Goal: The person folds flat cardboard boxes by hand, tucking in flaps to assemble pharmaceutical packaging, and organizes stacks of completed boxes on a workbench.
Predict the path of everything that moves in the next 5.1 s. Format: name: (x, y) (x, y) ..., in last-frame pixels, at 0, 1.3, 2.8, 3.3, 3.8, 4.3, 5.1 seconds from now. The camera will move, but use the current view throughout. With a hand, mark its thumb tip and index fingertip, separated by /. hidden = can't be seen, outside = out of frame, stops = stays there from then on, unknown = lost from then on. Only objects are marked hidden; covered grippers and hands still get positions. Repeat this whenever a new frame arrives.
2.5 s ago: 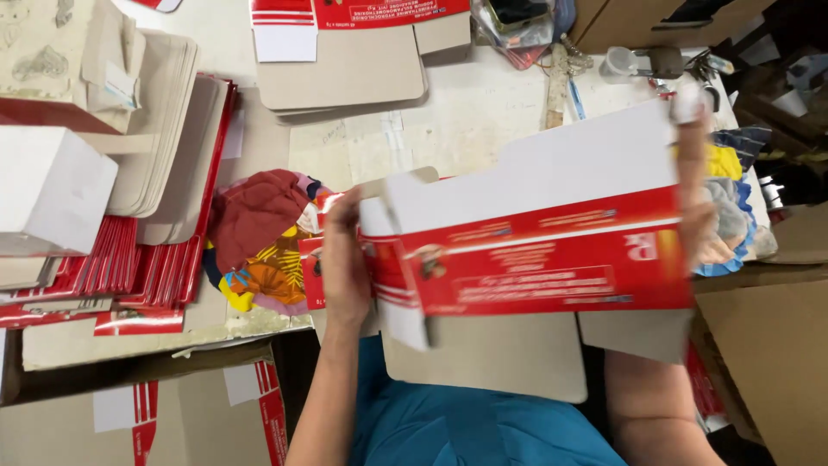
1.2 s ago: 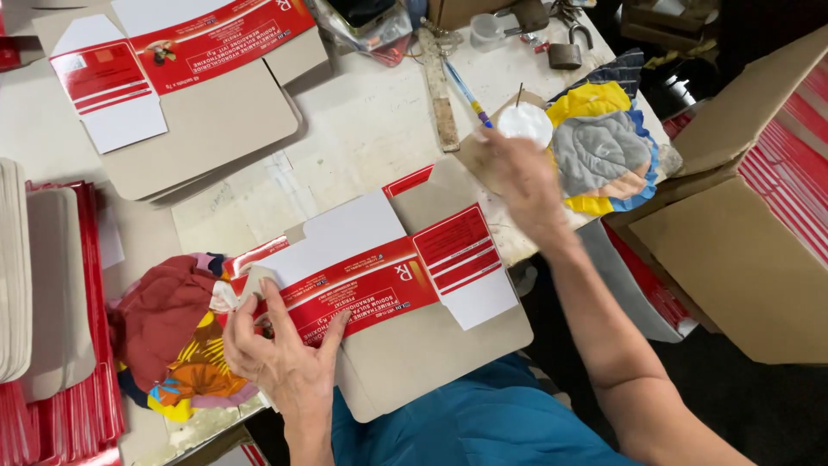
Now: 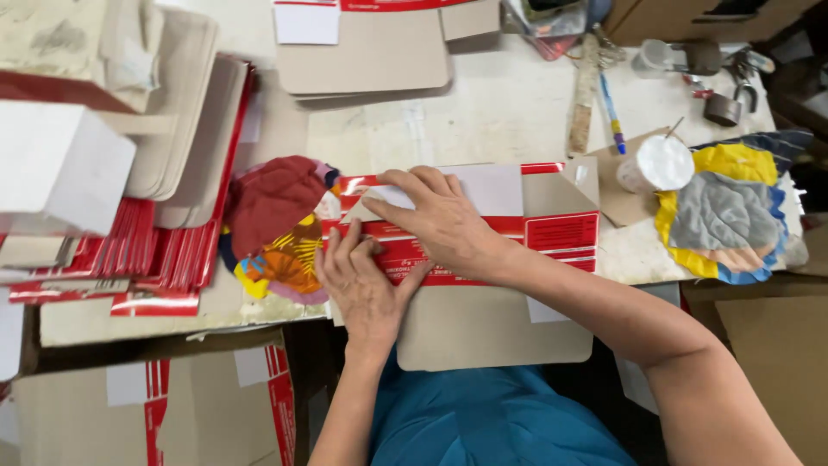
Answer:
red and white cardboard carton: (466, 259) (497, 274) (508, 268) (495, 284) (459, 251) (451, 254) (545, 278)
red and white cardboard carton: (375, 23) (375, 23) (375, 23) (375, 23) (375, 23) (381, 6) (442, 215)
left hand: (427, 264)/(371, 241) (511, 283)/(492, 283) (521, 239)/(491, 234) (478, 264)/(461, 259) (436, 212)/(422, 173) (449, 228)/(426, 177) (429, 226)/(409, 182)
right hand: (414, 230)/(372, 202) (495, 227)/(472, 120) (514, 225)/(452, 140) (558, 195)/(549, 124) (513, 162)/(521, 115) (402, 101)/(376, 4) (544, 185)/(587, 105)

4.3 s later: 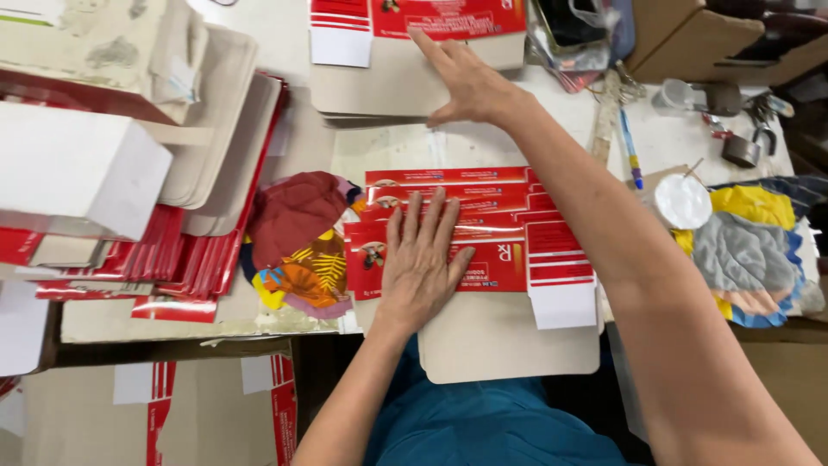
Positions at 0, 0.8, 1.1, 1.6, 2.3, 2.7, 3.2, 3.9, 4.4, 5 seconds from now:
red and white cardboard carton: (472, 278) (375, 279) stops
red and white cardboard carton: (417, 36) (467, 241) (533, 222) (533, 265) (484, 261) (517, 263) (511, 267) (503, 264) (478, 274) (496, 300)
left hand: (470, 251)/(450, 200) (450, 249)/(433, 204) (408, 242)/(392, 199) (380, 233)/(388, 188) (399, 247)/(370, 193) (457, 290)/(400, 230) (452, 290)/(398, 232) (453, 285)/(397, 241) (453, 282)/(392, 248) (488, 223)/(496, 185)
right hand: (430, 125)/(412, 34) (568, 216)/(616, 143) (700, 179)/(805, 104) (624, 251)/(699, 161) (540, 244)/(624, 187) (567, 230)/(638, 166) (701, 217)/(714, 176) (606, 214)/(604, 193) (474, 241)/(442, 228) (580, 237)/(644, 182)

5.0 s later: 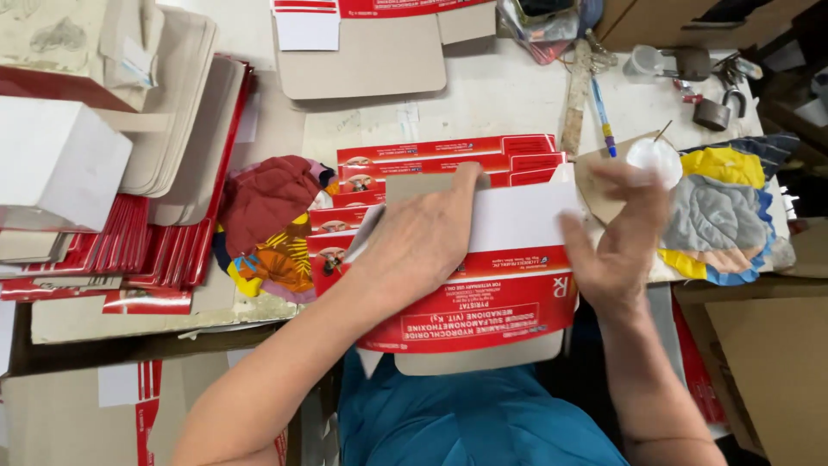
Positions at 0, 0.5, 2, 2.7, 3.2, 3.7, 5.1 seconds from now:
red and white cardboard carton: (466, 278) (502, 270) (460, 261) (438, 270) (519, 237) hidden hidden
red and white cardboard carton: (375, 28) (375, 28) (375, 28) (379, 26) (429, 224) (545, 222) (445, 252)
left hand: (461, 205)/(469, 168) (511, 286)/(486, 284) (420, 236)/(404, 224) (474, 261)/(452, 194) (443, 253)/(430, 224) (379, 214)/(361, 172) (413, 271)/(344, 209)
right hand: (552, 218)/(610, 159) (491, 235)/(464, 135) (512, 196)/(507, 147) (413, 109)/(381, 28) (512, 299)/(469, 249) (717, 184)/(747, 141) (508, 231)/(563, 163)

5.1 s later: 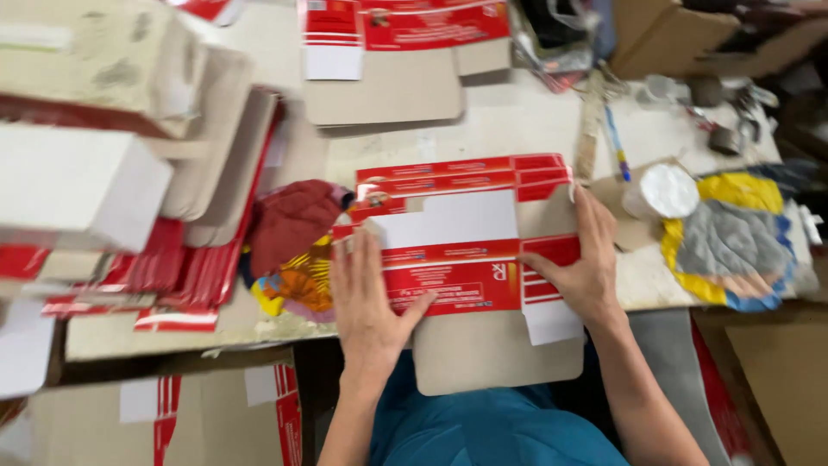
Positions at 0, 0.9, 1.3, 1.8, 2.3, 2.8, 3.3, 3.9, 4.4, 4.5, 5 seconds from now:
red and white cardboard carton: (466, 278) (491, 278) (501, 275) (482, 292) (482, 294) (463, 290) stops
left hand: (434, 296)/(368, 239) (441, 294)/(386, 240) (441, 293)/(384, 241) (437, 294)/(376, 241) stops
right hand: (526, 255)/(581, 189) (623, 219)/(613, 193) (617, 231)/(591, 207) (663, 223)/(658, 217) (727, 222)/(732, 188) (534, 238)/(575, 192) (535, 237)/(556, 196) (530, 233)/(532, 207) stops

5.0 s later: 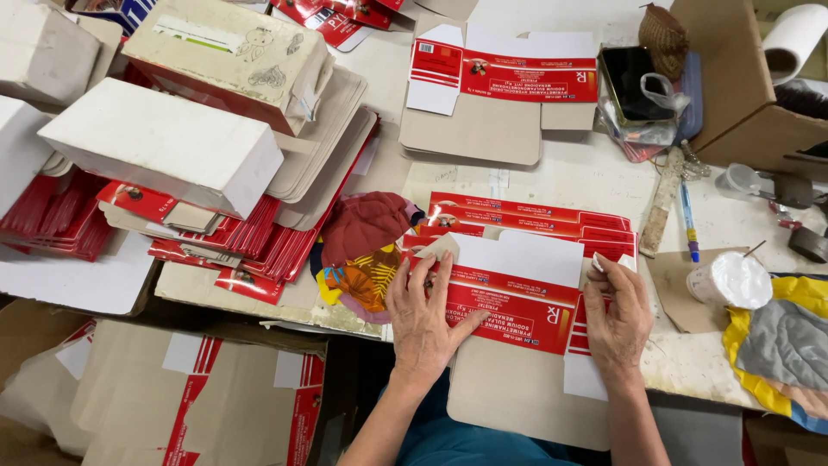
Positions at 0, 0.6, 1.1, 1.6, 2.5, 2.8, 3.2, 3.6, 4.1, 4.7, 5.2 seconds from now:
red and white cardboard carton: (520, 320) (520, 318) (521, 318) (519, 318) (520, 318) (519, 317) (515, 319) (530, 321) (518, 334) (525, 343) (538, 347)
left hand: (490, 318)/(445, 257) (490, 319)/(445, 257) (490, 320)/(446, 259) (490, 319)/(445, 257) (490, 318)/(445, 257) (490, 318)/(445, 256) (487, 316)/(438, 256) (488, 316)/(444, 275) (494, 330)/(484, 292) (531, 282)/(535, 250) (556, 358)/(530, 349)
right hand: (590, 283)/(597, 259) (589, 284)/(596, 262) (588, 284)/(594, 264) (586, 284)/(593, 263) (586, 283)/(592, 263) (587, 283)/(592, 262) (591, 286)/(601, 257) (491, 269)/(464, 246) (594, 306)/(651, 269) (595, 346)/(680, 270) (573, 320)/(578, 231)

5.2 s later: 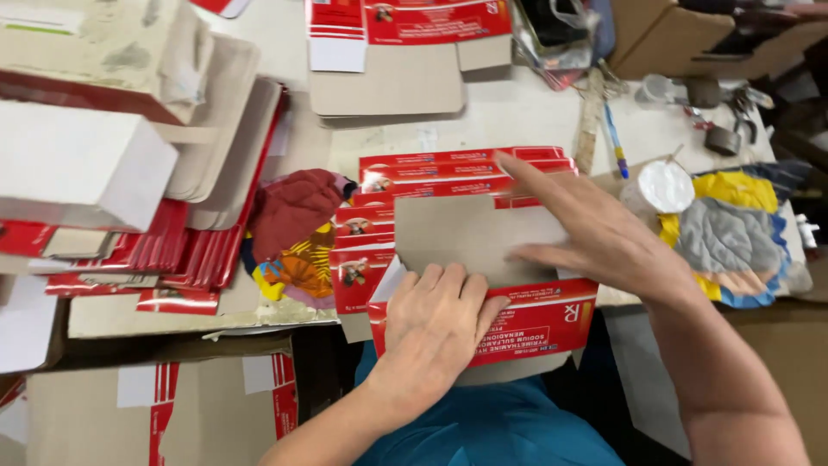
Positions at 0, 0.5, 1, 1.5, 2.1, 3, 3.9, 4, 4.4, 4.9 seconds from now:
red and white cardboard carton: (481, 291) (524, 292) (486, 295) (483, 269) (477, 275) (609, 354) (609, 354) (609, 354) hidden hidden
red and white cardboard carton: (408, 39) (408, 39) (408, 39) (408, 39) (416, 19) (503, 245) (547, 238) (544, 238) (488, 254) (468, 261)
left hand: (500, 298)/(475, 295) (545, 272)/(519, 257) (448, 260)/(443, 254) (480, 249)/(458, 195) (488, 245)/(465, 190) (374, 206)/(371, 162) (409, 235)/(394, 178) (416, 230)/(395, 173) (364, 223)/(391, 191) (377, 234)/(372, 201)
right hand: (513, 258)/(502, 166) (503, 249)/(460, 175) (550, 207)/(570, 151) (504, 175)/(523, 105) (442, 78)/(407, 44) (732, 178)/outside (720, 197)/(767, 100) (720, 203)/(775, 109) (599, 222)/(642, 144) (529, 227)/(580, 166)

